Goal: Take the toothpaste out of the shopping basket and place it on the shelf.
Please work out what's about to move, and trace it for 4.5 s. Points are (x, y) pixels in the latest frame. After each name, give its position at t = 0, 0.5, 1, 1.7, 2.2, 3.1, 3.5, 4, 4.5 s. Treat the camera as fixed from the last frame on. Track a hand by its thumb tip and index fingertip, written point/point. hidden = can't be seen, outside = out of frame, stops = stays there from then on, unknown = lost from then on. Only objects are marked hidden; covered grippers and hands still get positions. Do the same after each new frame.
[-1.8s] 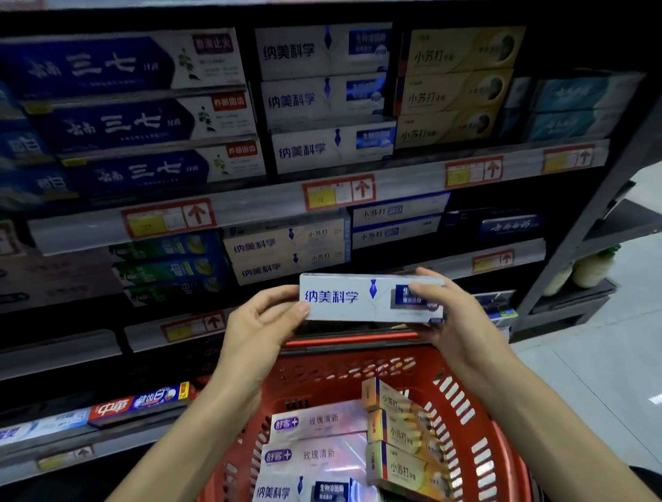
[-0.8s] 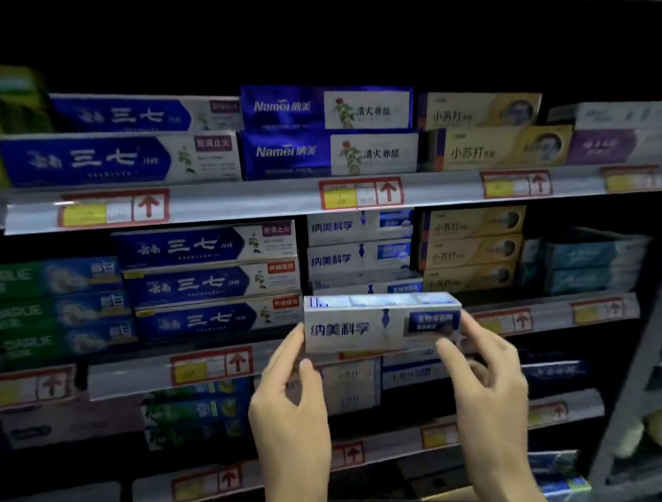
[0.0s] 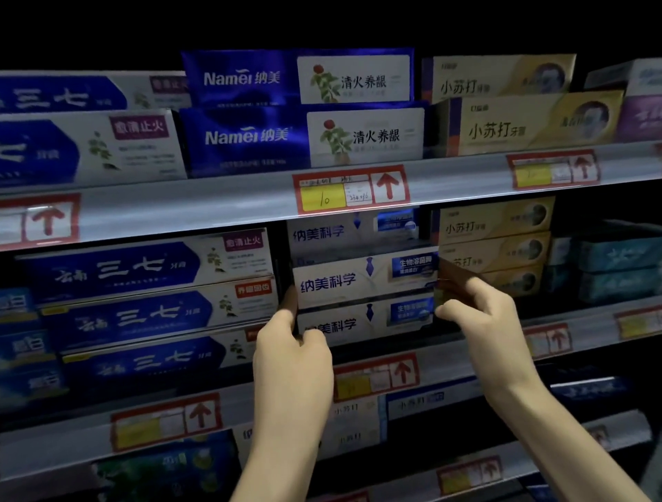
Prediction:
left hand: (302, 333)/(298, 293) (311, 342)/(298, 300) (313, 356)/(346, 342) outside outside outside outside outside outside
right hand: (438, 305)/(426, 293) (433, 311)/(423, 291) (494, 358)/(477, 302) outside outside outside outside outside outside

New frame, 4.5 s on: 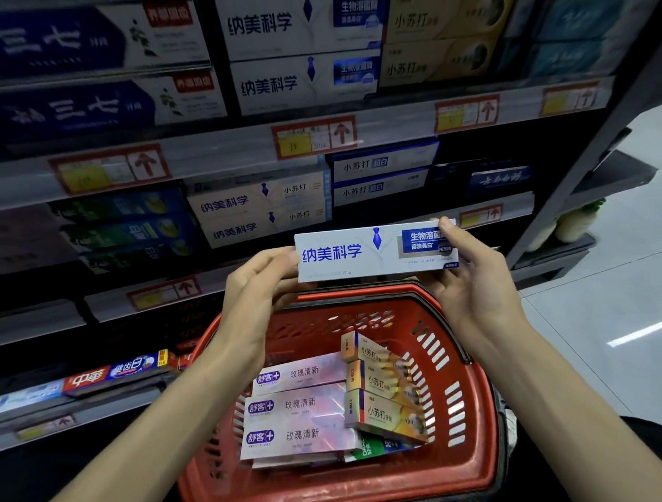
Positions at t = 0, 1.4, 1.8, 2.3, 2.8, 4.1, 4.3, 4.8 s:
white and blue toothpaste box: (376, 252) outside outside outside outside stops
yellow toothpaste box: (374, 353) (374, 353) (374, 353) (374, 353) (374, 353) (374, 353) (374, 353) (397, 352)
left hand: (297, 255)/(309, 251) outside outside (235, 16)/outside outside (322, 315)/(334, 317) (345, 328)/(350, 334) (371, 344)/(357, 345)
right hand: (440, 228)/(424, 235) outside outside outside/(364, 0) outside (437, 275)/(430, 263) (448, 279)/(442, 266) (430, 354)/(428, 345)

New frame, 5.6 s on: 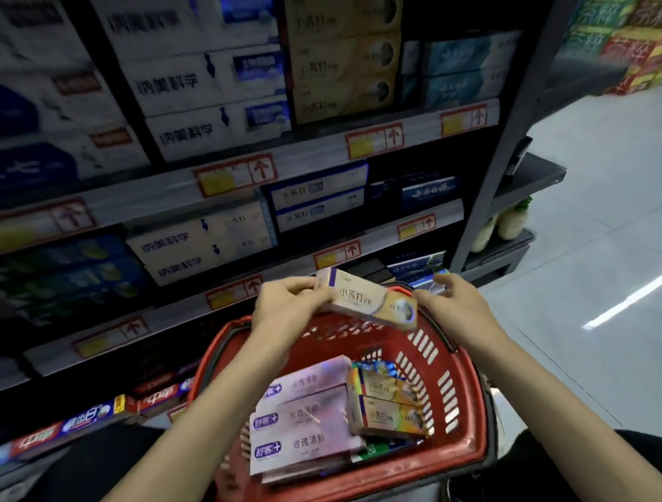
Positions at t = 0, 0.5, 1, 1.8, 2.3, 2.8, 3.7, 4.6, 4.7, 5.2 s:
yellow toothpaste box: (367, 299) (347, 226) (345, 216) (368, 119) (364, 97) (363, 103) (358, 97) (359, 105) stops
left hand: (340, 290)/(330, 290) (258, 237)/(257, 217) (269, 234)/(260, 223) (299, 149)/(294, 112) (322, 124)/(294, 94) (331, 124)/(299, 96) (326, 104)/(306, 65) (183, 249)/(225, 229) (189, 254)/(230, 235) (230, 269)/(268, 255)
right hand: (413, 287)/(430, 274) (413, 247)/(425, 211) (430, 225)/(423, 212) (436, 115)/(451, 100) (414, 100)/(427, 86) (408, 106)/(438, 74) (409, 103)/(435, 67) (412, 251)/(397, 225) (410, 263)/(396, 238) (404, 274)/(389, 247)

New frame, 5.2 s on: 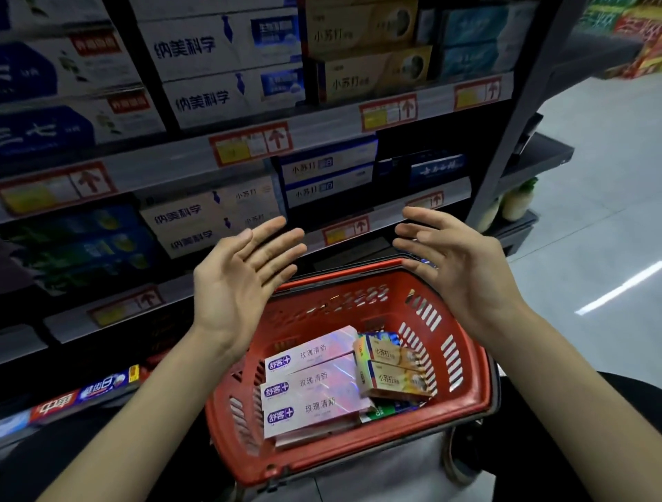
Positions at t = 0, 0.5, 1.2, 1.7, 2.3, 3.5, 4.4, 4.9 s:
yellow toothpaste box: (388, 352) (388, 352) (412, 351) (400, 323) (383, 214) (353, 223) (370, 193) (403, 79)
left hand: (250, 234)/(285, 222) (361, 334)/(368, 338) (388, 346)/(386, 337) (380, 317)/(386, 303) (317, 235)/(315, 208) (275, 229)/(273, 214) (292, 205)/(287, 189) (334, 102)/(317, 61)
right hand: (420, 239)/(405, 214) (433, 241)/(420, 220) (460, 232)/(444, 216) (464, 225)/(447, 214) (480, 187)/(457, 191) (412, 221)/(417, 209) (435, 182)/(441, 165) (487, 60)/(490, 47)

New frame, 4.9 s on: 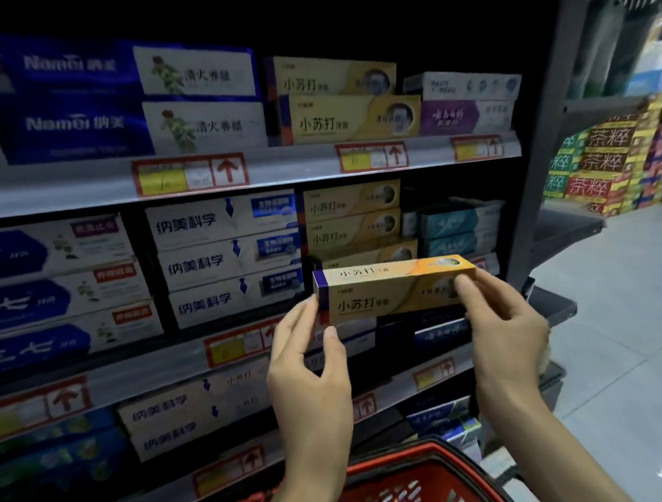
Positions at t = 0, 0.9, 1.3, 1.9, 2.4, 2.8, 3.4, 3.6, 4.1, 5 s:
yellow toothpaste box: (394, 288) (366, 232) stops
left hand: (328, 323)/(312, 286) (328, 271)/(310, 228) (328, 278)/(313, 237) (327, 279)/(311, 237) (320, 260)/(331, 236) (257, 297)/(295, 270) (223, 424)/(262, 400) (236, 432)/(272, 412) (308, 452)/(339, 447) outside
right hand: (470, 277)/(471, 263) (414, 246)/(402, 229) (412, 249)/(400, 233) (411, 251)/(401, 231) (427, 234)/(434, 194) (439, 311)/(432, 260) (403, 451)/(387, 404) (405, 456)/(388, 411) (424, 456)/(401, 425) (477, 445)/(457, 416)

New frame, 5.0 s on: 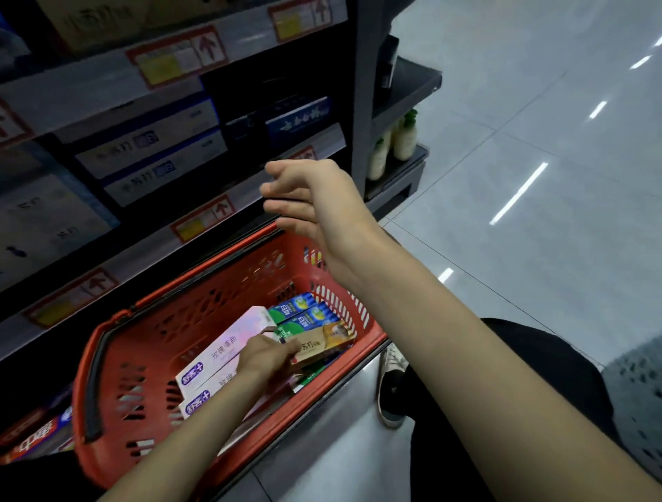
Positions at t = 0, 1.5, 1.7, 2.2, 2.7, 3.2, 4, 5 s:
yellow toothpaste box: (316, 343) (102, 248) (111, 241) (115, 198) (86, 136) outside outside outside
left hand: (299, 341)/(288, 360) (84, 256)/(81, 259) (80, 251)/(83, 253) (57, 233)/(77, 230) (54, 204)/(33, 182) outside outside outside
right hand: (280, 194)/(266, 174) (240, 192)/(241, 200) (249, 195)/(248, 189) (254, 162)/(263, 156) (247, 126)/(254, 105) outside outside outside

